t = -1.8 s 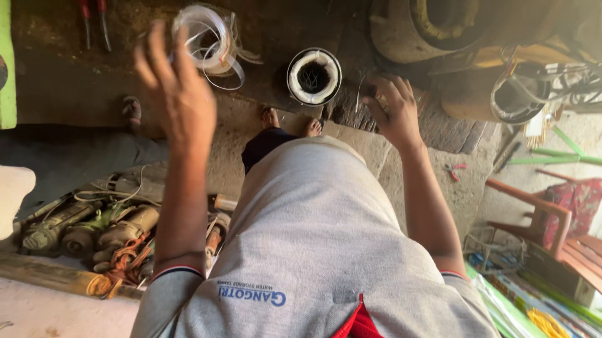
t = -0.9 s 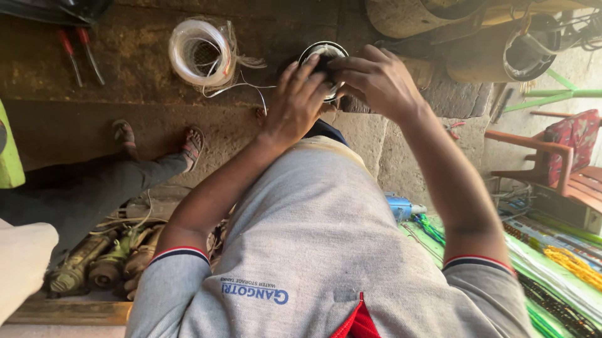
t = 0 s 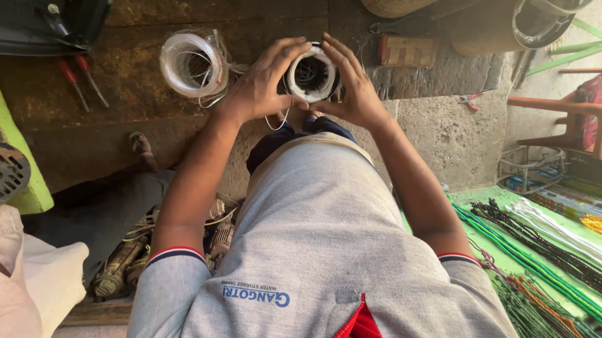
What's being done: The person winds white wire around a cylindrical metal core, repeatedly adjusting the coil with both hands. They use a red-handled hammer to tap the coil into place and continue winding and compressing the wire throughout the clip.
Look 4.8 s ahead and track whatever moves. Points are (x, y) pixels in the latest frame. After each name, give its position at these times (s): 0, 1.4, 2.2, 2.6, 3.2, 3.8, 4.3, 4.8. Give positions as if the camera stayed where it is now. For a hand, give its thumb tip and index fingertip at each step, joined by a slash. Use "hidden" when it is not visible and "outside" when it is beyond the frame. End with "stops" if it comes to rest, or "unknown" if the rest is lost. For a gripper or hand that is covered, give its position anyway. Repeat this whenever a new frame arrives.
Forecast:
cylindrical metal core with white wire winding: (311, 74) (313, 73) (313, 67) (316, 74) (315, 67) (311, 67) (308, 74) (315, 113)
left hand: (308, 113)/(309, 44) (294, 86)/(305, 47) (308, 104)/(301, 45) (304, 97)/(305, 49) (296, 77)/(296, 76) (275, 69)/(284, 49) (302, 78)/(287, 42) (299, 105)/(286, 100)
right hand: (309, 111)/(326, 43) (327, 96)/(319, 43) (310, 110)/(331, 48) (312, 112)/(334, 52) (330, 99)/(319, 83) (340, 99)/(347, 61) (356, 79)/(321, 85) (332, 103)/(320, 111)

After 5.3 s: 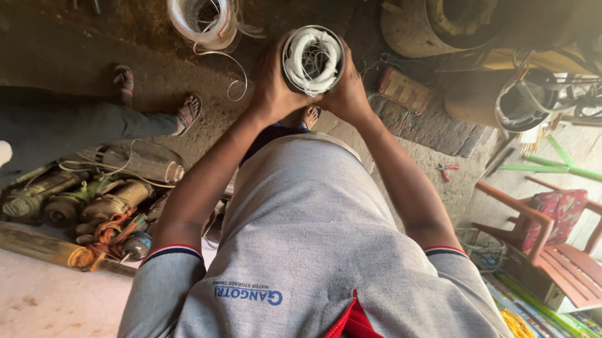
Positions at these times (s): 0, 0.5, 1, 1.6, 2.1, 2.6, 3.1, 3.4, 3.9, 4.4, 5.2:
cylindrical metal core with white wire winding: (313, 62) (316, 64) (321, 52) (323, 48) (338, 52) (335, 44) (325, 29) (321, 34) (317, 26) (324, 23) (332, 45)
left hand: (321, 98)/(292, 32) (318, 98)/(311, 71) (316, 81)/(311, 62) (317, 79)/(307, 66) (328, 36)/(317, 4) (320, 27)/(319, 7) (313, 64)/(303, 48) (313, 78)/(304, 55) (310, 71)/(301, 53) (314, 78)/(316, 57) (314, 95)/(328, 22)
right hand: (305, 100)/(338, 37) (335, 97)/(331, 57) (333, 73)/(329, 59) (330, 73)/(334, 59) (341, 34)/(346, 9) (336, 29)/(344, 8) (320, 70)/(323, 53) (322, 74)/(323, 56) (321, 75)/(326, 56) (324, 72)/(334, 47) (304, 84)/(341, 28)

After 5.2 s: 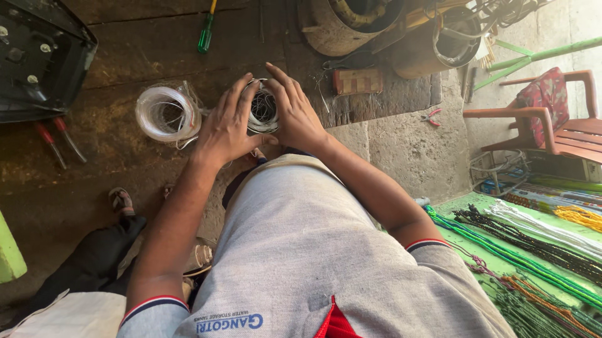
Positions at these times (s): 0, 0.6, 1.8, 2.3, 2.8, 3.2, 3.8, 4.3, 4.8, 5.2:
cylindrical metal core with white wire winding: (263, 107) (252, 111) (206, 140) (206, 140) (206, 140) (206, 140) (258, 125) (262, 119) (257, 116) (257, 114)
large red-handled screwdriver: hidden hidden hidden hidden hidden (308, 54) (346, 66) (338, 70) (313, 78) (276, 14)
left hand: (277, 140)/(253, 81) (273, 138)/(249, 76) (190, 49)/(172, 35) (234, 41)/(216, 30) unknown
right hand: (264, 136)/(266, 81) (259, 127)/(263, 78) (279, 131)/(279, 113) (287, 149)/(283, 135) (306, 130)/(300, 120) (285, 105)/(277, 89) (308, 84)/(307, 74) (301, 78)/(300, 76) (281, 84)/(277, 82) (263, 44)/(259, 44)

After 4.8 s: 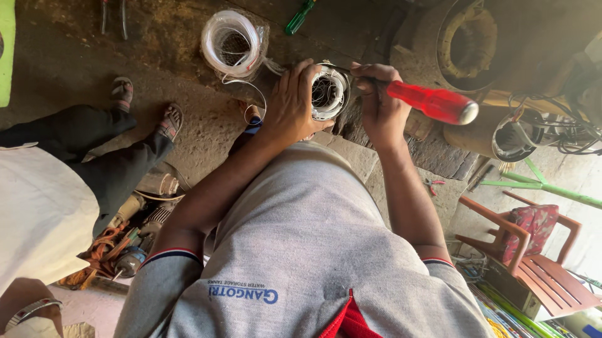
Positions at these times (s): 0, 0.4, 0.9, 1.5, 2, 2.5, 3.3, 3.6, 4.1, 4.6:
cylindrical metal core with white wire winding: (326, 92) (327, 90) (326, 91) (316, 89) stops
large red-handled screwdriver: (397, 90) (402, 16) (389, 23) (338, 131) (372, 58) (372, 40) (375, 65) (349, 48) (343, 122) (351, 48)
left hand: (330, 123)/(316, 65) (329, 118)/(318, 65) (327, 116)/(316, 65) (325, 116)/(308, 66) (326, 120)/(305, 66) (327, 123)/(303, 57) stops
right hand: (365, 78)/(364, 74) (372, 33)/(370, 31) (359, 41)/(359, 35) (321, 99)/(320, 92) (346, 61)/(338, 61) (348, 49)/(341, 46) (341, 63)/(334, 63) (324, 59)/(319, 58) (318, 96)/(316, 90) (323, 59)/(319, 58)

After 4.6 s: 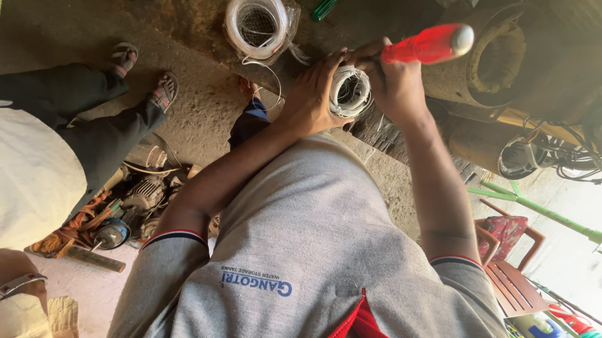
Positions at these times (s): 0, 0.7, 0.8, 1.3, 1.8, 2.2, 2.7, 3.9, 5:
large red-handled screwdriver: (397, 53) (354, 111) (404, 99) (444, 116) (391, 125) (389, 136) (425, 100) (359, 153) (424, 161)
left hand: (352, 120)/(338, 52) (350, 114)/(339, 55) (347, 122)/(343, 54) (337, 119)/(359, 57) (336, 113)/(356, 56) (336, 113)/(359, 59) (338, 111)/(358, 62) (339, 112)/(354, 58) (336, 126)/(357, 60)
right hand: (364, 58)/(360, 57) (351, 94)/(351, 88) (371, 84)/(374, 82) (411, 90)/(413, 86) (378, 86)/(380, 84) (380, 95)/(381, 95) (395, 77)/(395, 74) (353, 107)/(362, 106) (389, 142)/(393, 139)

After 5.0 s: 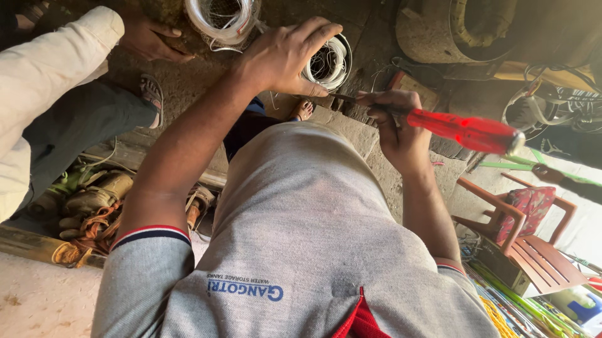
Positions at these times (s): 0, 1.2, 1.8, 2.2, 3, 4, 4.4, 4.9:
cylindrical metal core with white wire winding: (328, 63) (323, 62) (324, 56) (325, 55) (327, 48) (334, 33) (321, 51) (311, 52)
large red-handled screwdriver: (420, 118) (378, 30) (399, 78) (363, 91) (311, 123) (284, 21) (276, 20) (394, 35)
left hand: (323, 99)/(334, 21) (320, 94)/(333, 24) (320, 93)/(329, 17) (319, 81)/(330, 13) (308, 83)/(333, 5) (311, 74)/(321, 48) (305, 87)/(306, 50) (293, 76)/(302, 55)
right hand: (379, 104)/(383, 98) (356, 58)/(354, 51) (359, 77)/(354, 74) (350, 92)/(346, 83) (318, 109)/(314, 87) (287, 53)/(298, 39) (276, 53)/(289, 42) (386, 57)/(380, 56)

